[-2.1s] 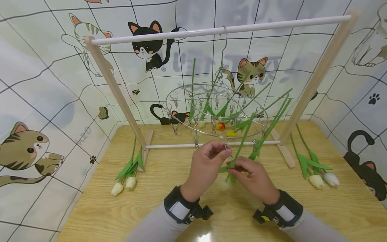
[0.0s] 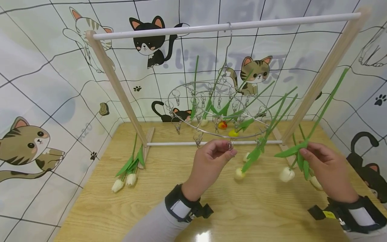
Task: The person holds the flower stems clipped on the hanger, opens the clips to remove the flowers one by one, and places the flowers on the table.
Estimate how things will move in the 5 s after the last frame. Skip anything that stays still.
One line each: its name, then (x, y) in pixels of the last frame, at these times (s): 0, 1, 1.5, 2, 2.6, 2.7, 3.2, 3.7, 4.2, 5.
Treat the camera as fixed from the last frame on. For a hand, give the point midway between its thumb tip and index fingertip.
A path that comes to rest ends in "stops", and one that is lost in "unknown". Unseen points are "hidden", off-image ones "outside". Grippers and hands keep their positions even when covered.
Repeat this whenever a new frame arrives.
white tulip: (306, 142) (299, 154) (297, 157) (297, 157) (306, 163) stops
pale yellow tulip: (262, 144) (262, 144) (262, 144) (262, 144) (262, 144) (262, 144) (262, 144) (259, 149) (262, 151) (259, 154)
left hand: (237, 150) (237, 152) (237, 152) (238, 152) (238, 152) (238, 153) (238, 152) (238, 152) (238, 149) (221, 146)
right hand: (303, 149) (305, 152) (299, 156) (299, 157) (296, 151) (292, 149) (270, 153) (254, 159) (253, 160) (248, 169)

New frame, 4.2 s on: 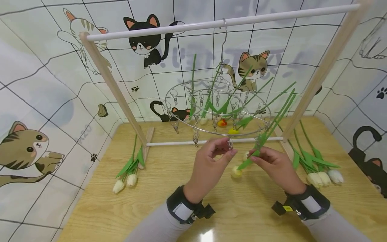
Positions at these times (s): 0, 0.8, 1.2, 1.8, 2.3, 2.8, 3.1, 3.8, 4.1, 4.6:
pale yellow tulip: (260, 147) (256, 150) (248, 153) (241, 154) (240, 155) (240, 155) (240, 155) (240, 155) (241, 156) (244, 158)
left hand: (237, 147) (219, 143) (235, 153) (237, 149) (238, 149) (238, 152) (237, 154) (237, 155) (237, 152) (238, 149)
right hand: (253, 157) (247, 166) (240, 168) (234, 172) (233, 173) (233, 172) (234, 172) (234, 172) (236, 173) (239, 174)

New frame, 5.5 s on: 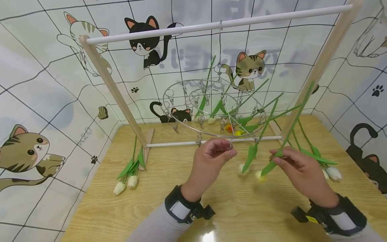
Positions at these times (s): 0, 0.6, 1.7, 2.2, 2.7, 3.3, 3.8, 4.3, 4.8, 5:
pale yellow tulip: (283, 147) (294, 142) (285, 149) (287, 154) stops
white tulip: (257, 144) (257, 144) (257, 144) (257, 144) (257, 144) (258, 147) (254, 150) (251, 153) (242, 154) (240, 155)
left hand: (237, 149) (237, 149) (238, 150) (238, 151) (238, 150) (238, 151) (237, 150) (222, 148) (238, 152) (239, 148)
right hand: (277, 161) (293, 141) (286, 147) (286, 141) (270, 141) (254, 151) (250, 156) (246, 161) (235, 163) (233, 163)

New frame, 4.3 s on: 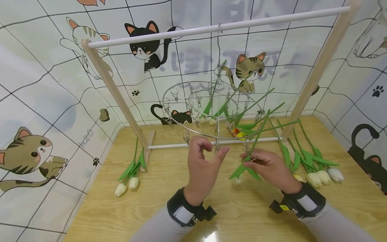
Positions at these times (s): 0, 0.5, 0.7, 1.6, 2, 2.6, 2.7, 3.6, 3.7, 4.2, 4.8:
white tulip: (250, 153) (241, 154) (238, 154) (237, 154) (237, 154) (237, 154) (237, 154) (245, 155) (247, 155) (254, 155) (283, 148)
left hand: (222, 149) (238, 153) (239, 149) (237, 151) (236, 152) (236, 153) (236, 153) (235, 149) stops
right hand: (246, 162) (236, 164) (233, 164) (233, 167) (233, 168) (233, 168) (233, 168) (244, 167) (246, 168) (256, 164) (284, 154)

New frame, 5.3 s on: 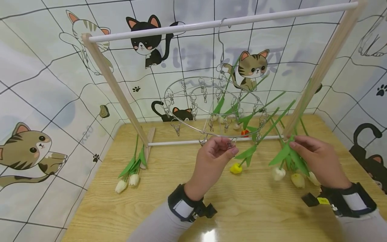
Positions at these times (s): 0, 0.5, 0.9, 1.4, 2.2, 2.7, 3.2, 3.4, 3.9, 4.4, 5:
white tulip: (291, 141) (278, 140) (275, 144) (274, 146) (286, 156) stops
bright yellow tulip: (257, 145) (257, 145) (257, 145) (257, 145) (257, 145) (256, 143) (255, 145) (255, 146) (253, 149) (246, 150) (232, 149)
left hand: (237, 147) (238, 146) (238, 146) (238, 147) (239, 147) (239, 147) (238, 146) (238, 145) (234, 151) (245, 151) (234, 145)
right hand: (293, 141) (283, 141) (280, 143) (278, 145) (276, 136) (257, 150) (252, 153) (252, 154) (251, 158) (241, 163) (226, 163)

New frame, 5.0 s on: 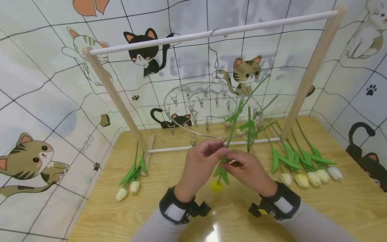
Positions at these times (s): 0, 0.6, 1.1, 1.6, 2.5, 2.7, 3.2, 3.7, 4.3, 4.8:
bright yellow tulip: (227, 150) (226, 150) (226, 150) (226, 150) (237, 157) (243, 158) (273, 147) (282, 139) (270, 149) (267, 151)
right hand: (224, 165) (223, 166) (223, 167) (224, 168) (235, 173) (240, 173) (270, 155) (285, 142) (273, 145) (268, 148)

